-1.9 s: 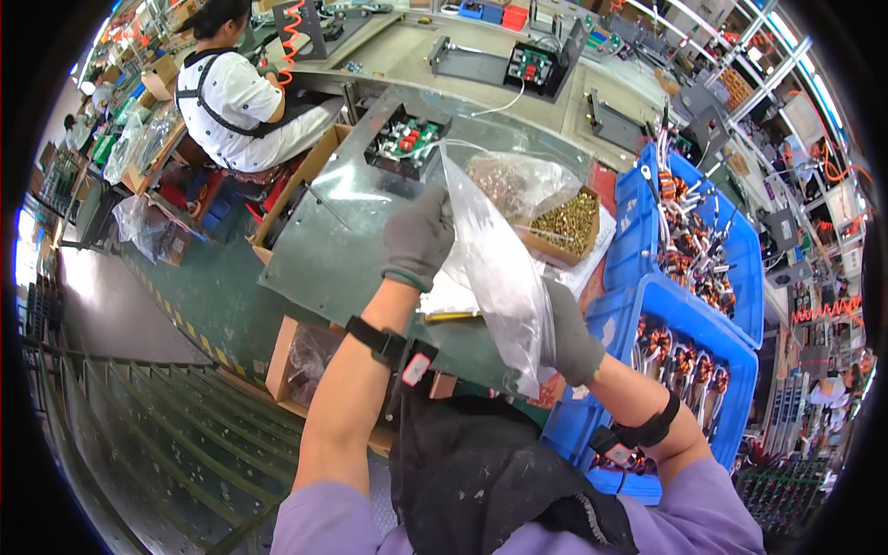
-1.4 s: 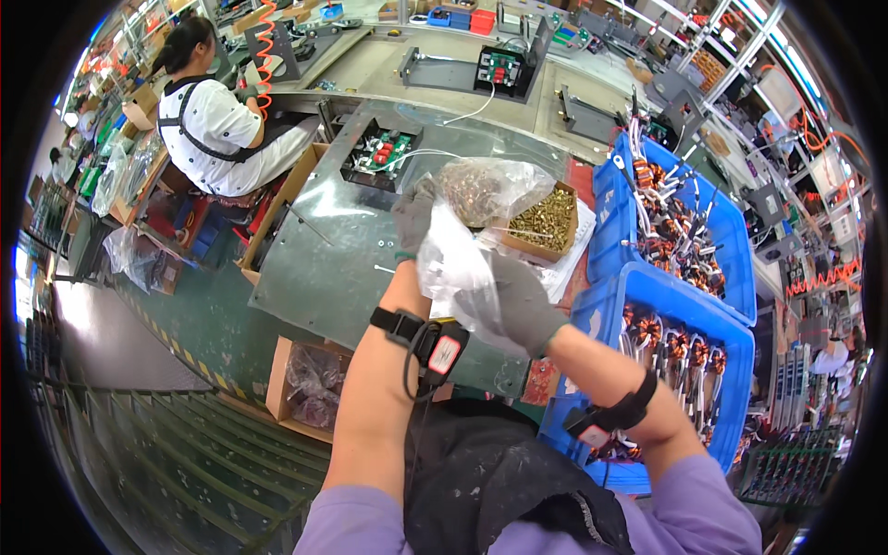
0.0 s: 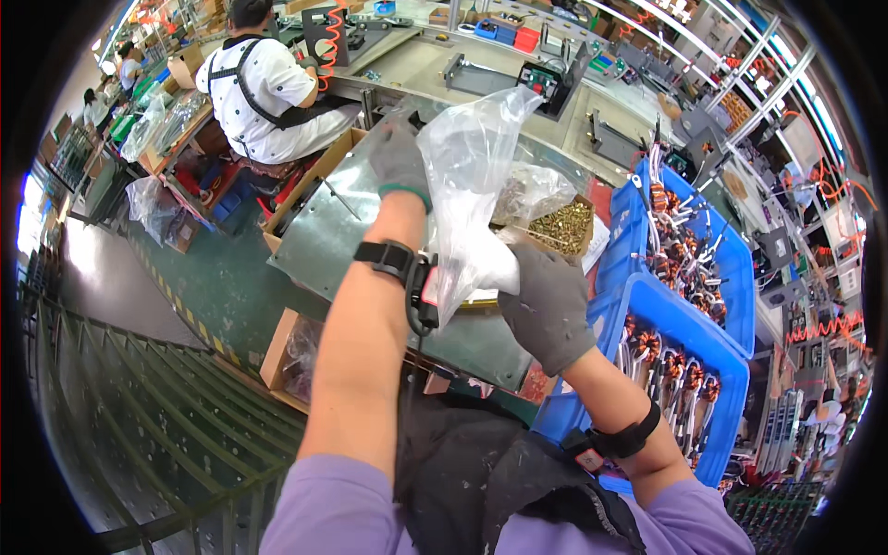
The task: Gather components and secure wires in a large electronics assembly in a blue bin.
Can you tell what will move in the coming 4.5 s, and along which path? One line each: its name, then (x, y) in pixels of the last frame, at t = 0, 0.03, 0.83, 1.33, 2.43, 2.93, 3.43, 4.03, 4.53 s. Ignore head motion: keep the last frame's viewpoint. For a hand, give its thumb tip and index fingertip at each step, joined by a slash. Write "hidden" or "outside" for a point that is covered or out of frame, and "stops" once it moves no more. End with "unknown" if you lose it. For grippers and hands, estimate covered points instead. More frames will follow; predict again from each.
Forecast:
clear plastic bag: (469, 180) (468, 183) (272, 309) (306, 359) (517, 283) outside outside hidden hidden
large bundle of white zip ties: (483, 264) (485, 264) (460, 276) (477, 273) stops
left hand: (410, 124)/(420, 131) (396, 115)/(414, 121) (213, 267)/(234, 267) (233, 309)/(252, 312) (574, 304)/(581, 324) outside outside unknown
right hand: (505, 280)/(512, 237) (507, 283)/(512, 242) (482, 294)/(476, 253) (453, 233)/(463, 222) (556, 439)/(572, 378) outside outside unknown

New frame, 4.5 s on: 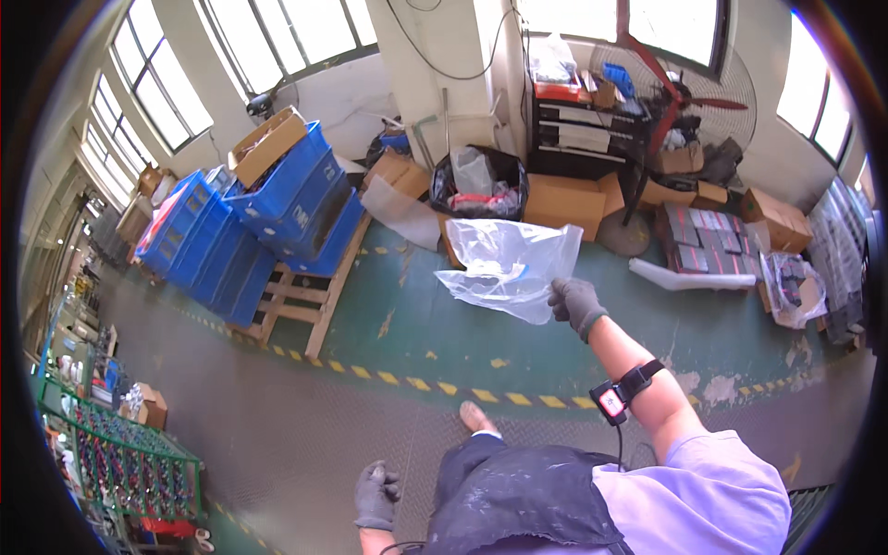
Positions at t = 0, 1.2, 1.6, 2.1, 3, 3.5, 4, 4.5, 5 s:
left hand: (378, 466)/(382, 463) (542, 449)/(537, 450) (638, 550)/(632, 547) outside unknown
right hand: (554, 280)/(552, 290) (349, 282)/(356, 289) (323, 500)/(327, 500) outside unknown

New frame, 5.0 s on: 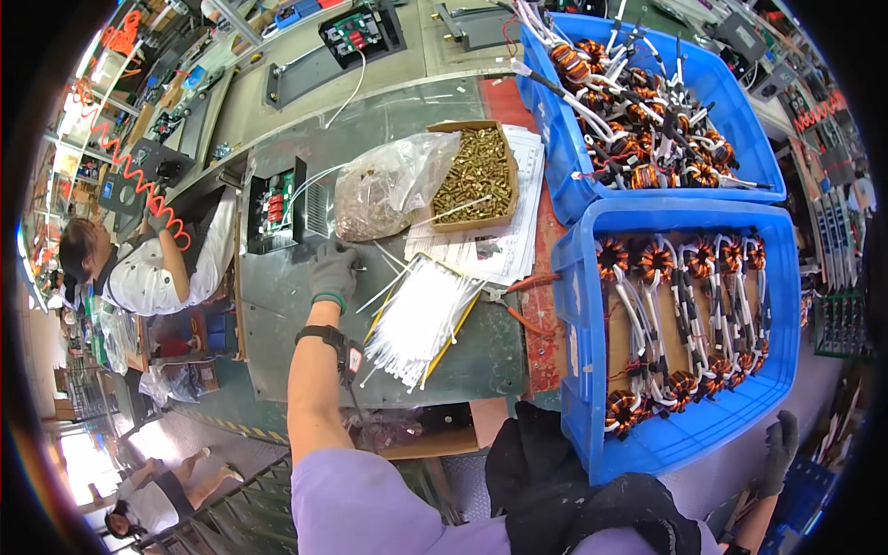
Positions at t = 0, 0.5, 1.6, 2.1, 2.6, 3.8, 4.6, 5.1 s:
small handful of white zip ties: (386, 271) (388, 270) (352, 287) (682, 380) (622, 322) (644, 311) (651, 292) (593, 246)
single white zip tie: hidden hidden hidden (709, 387) (695, 350) (716, 335) (782, 287) (668, 301)
copper coil assembly with white and red wires: (655, 259) (655, 259) (655, 259) (655, 259) (655, 259) (666, 267) (656, 260) (631, 255)
left hand: (350, 269)/(356, 257) (383, 260)/(393, 247) (355, 269)/(363, 263) (702, 401)/(695, 391) (653, 338)/(641, 331) (672, 339)/(668, 314) (672, 304)/(674, 290) (618, 242)/(623, 259)
right hand: (777, 426)/(782, 412) (772, 419)/(777, 405) (752, 386)/(756, 370) (718, 397)/(719, 377) (716, 371)/(714, 368) (715, 375)/(707, 376) (773, 332)/(771, 323) (701, 319)/(690, 311)

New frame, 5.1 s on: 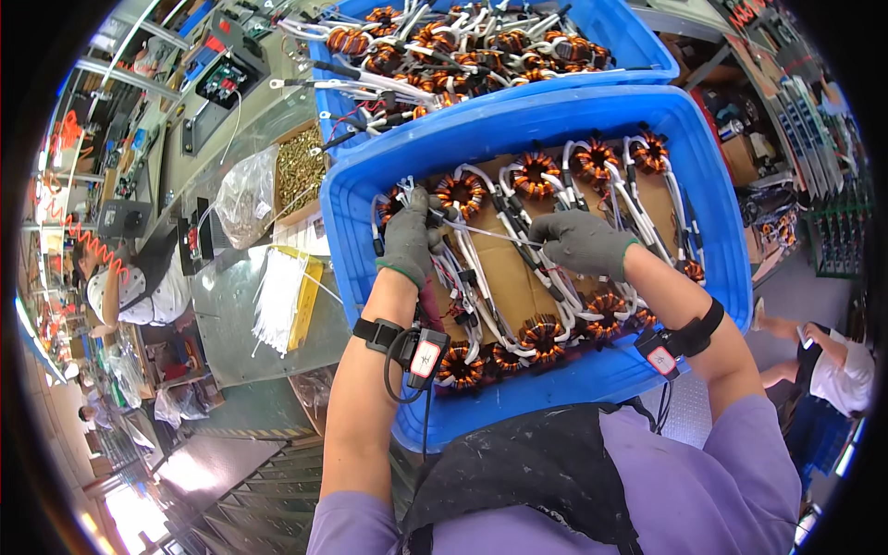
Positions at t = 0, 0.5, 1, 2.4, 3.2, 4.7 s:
small handful of white zip ties: (408, 198) (407, 200) (407, 197) (414, 215) (421, 218) (476, 262)
single white zip tie: (493, 234) (484, 235) (481, 232) (440, 194) (440, 181) (454, 196)
copper coil assembly with white and red wires: (459, 196) (461, 195) (461, 195) (524, 179) (532, 173) (459, 198)
left hand: (418, 187)/(435, 203) (419, 190)/(439, 206) (418, 190)/(439, 205) (431, 217)/(439, 215) (452, 234)/(464, 223) (465, 269)/(477, 255)
right hand: (547, 248)/(538, 241) (538, 251)/(529, 253) (529, 253)/(521, 250) (443, 205)/(433, 197) (453, 185)/(448, 178) (583, 242)/(581, 234)

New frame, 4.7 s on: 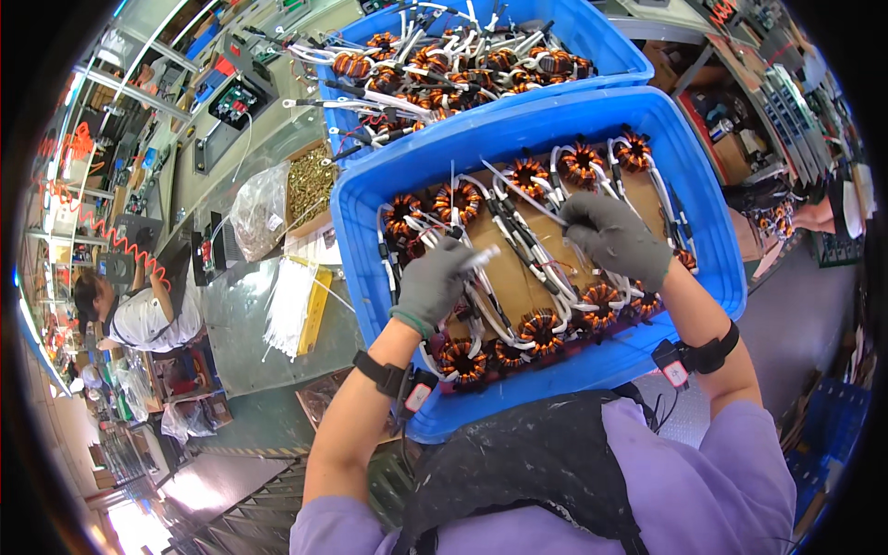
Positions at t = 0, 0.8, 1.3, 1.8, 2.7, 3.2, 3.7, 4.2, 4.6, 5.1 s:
small handful of white zip ties: (475, 261) (371, 227) (369, 224) (371, 225) (389, 225) (388, 224) (387, 221) (399, 228) (412, 213) (388, 221)
single white zip tie: (524, 194) (443, 254) (450, 248) (441, 234) (439, 241) (440, 241) (434, 218) (356, 191) (345, 156) (432, 254)
copper coil assembly with white and red wires: (404, 222) (406, 220) (406, 218) (405, 217) (408, 215) (408, 216) (408, 214) (386, 226) (399, 223) (410, 214)
left hand: (464, 268)/(475, 254) (382, 218)/(401, 219) (385, 214)/(396, 217) (392, 215)/(405, 219) (414, 220)/(413, 222) (415, 219)/(417, 223) (413, 216)/(418, 219) (423, 218)/(424, 211) (436, 219)/(438, 213) (411, 219)/(418, 220)
right hand: (570, 232)/(567, 225) (489, 263)/(480, 257) (500, 261)/(489, 255) (483, 257)/(476, 251) (467, 259)/(456, 250) (471, 263)/(459, 250) (471, 242)/(470, 239) (369, 209)/(367, 213) (376, 180)/(373, 176) (456, 262)/(446, 254)

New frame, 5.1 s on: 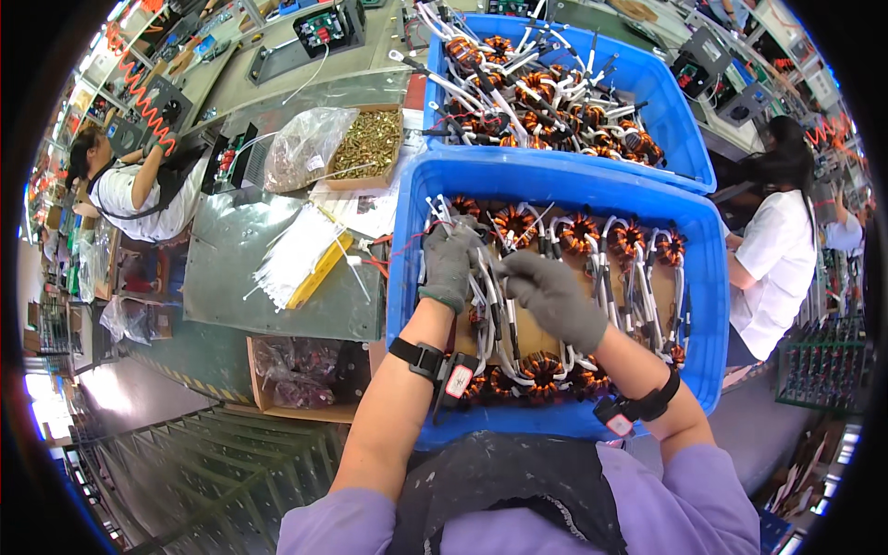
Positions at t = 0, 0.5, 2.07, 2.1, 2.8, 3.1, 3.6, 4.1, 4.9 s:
small handful of white zip ties: (440, 215) (435, 223) (424, 220) (424, 220) (442, 254) (447, 258) (460, 266) stops
single white zip tie: (486, 266) (476, 191) (492, 264) (492, 265) (475, 257) (481, 255) (478, 243) (468, 228) (468, 226)
left hand: (463, 223)/(468, 226) (466, 222)/(472, 218) (442, 206)/(455, 225) (442, 206)/(455, 225) (428, 205)/(453, 216) (448, 222)/(463, 229) (453, 228)/(476, 234) (454, 226)/(470, 227) (464, 229)/(467, 225)
right hand: (506, 284)/(500, 272) (488, 229)/(483, 222) (523, 282)/(518, 278) (526, 283)/(521, 280) (490, 276)/(490, 268) (485, 274)/(487, 267) (495, 259)/(492, 249) (495, 226)/(491, 215) (501, 226)/(497, 216)

